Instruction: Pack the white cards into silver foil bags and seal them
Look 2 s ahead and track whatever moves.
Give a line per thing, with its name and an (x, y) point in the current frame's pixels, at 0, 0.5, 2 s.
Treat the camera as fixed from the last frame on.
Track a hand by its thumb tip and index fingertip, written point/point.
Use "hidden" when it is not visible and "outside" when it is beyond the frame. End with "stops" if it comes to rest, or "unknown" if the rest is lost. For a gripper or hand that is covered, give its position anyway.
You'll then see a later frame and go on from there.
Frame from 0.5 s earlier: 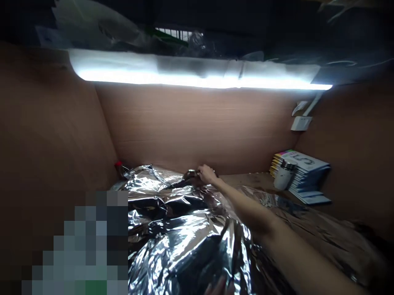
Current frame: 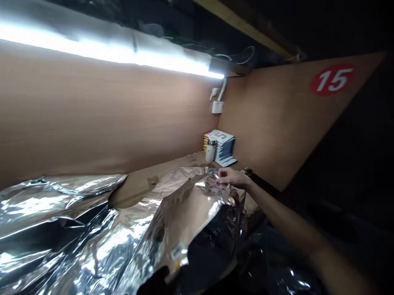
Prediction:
silver foil sheet: (188, 221) (199, 223) (222, 212)
right hand: (216, 179)/(221, 179) (222, 193)/(220, 181) unknown

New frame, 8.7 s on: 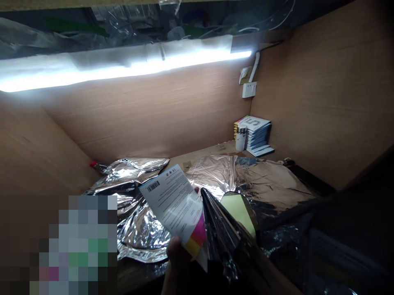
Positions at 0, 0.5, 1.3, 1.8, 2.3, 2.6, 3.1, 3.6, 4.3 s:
silver foil sheet: hidden hidden (221, 252) (200, 232) hidden hidden hidden hidden hidden
white card sleeve with colored stripe: hidden hidden (172, 212) (171, 205) (192, 209) (190, 213) (188, 221) (188, 224) (188, 221)

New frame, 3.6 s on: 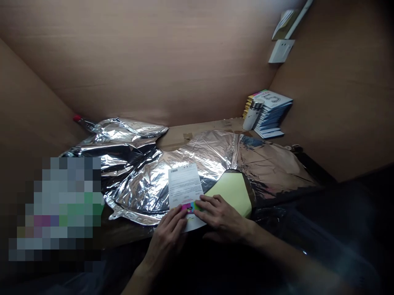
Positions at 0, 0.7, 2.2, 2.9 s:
white card sleeve with colored stripe: (185, 193) (185, 190) (179, 183) (175, 184)
left hand: (185, 229)/(191, 220) (179, 207)/(175, 218) (184, 194)/(183, 182) (177, 199)/(182, 182)
right hand: (203, 236)/(193, 210) (195, 204)/(199, 204) (206, 197)/(205, 200) (185, 194)/(188, 196)

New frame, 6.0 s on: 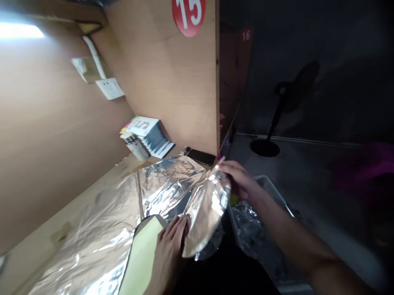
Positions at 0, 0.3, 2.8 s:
silver foil sheet: (157, 201) (136, 214) outside
left hand: (180, 238)/(187, 223) (165, 200)/(162, 211) (87, 251)/(69, 244)

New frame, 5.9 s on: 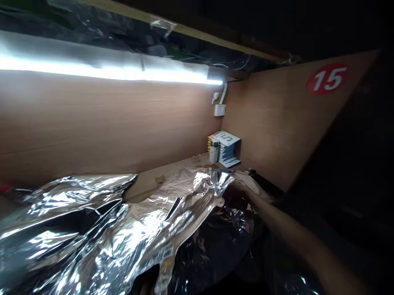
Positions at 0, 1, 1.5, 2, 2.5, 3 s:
silver foil sheet: (188, 221) (228, 226) (240, 205) (241, 207) (239, 206) (231, 206)
right hand: (217, 174)/(215, 170) outside/(219, 269) (264, 207)/(267, 216) (272, 196)/(268, 192) (272, 226)/(265, 218) unknown

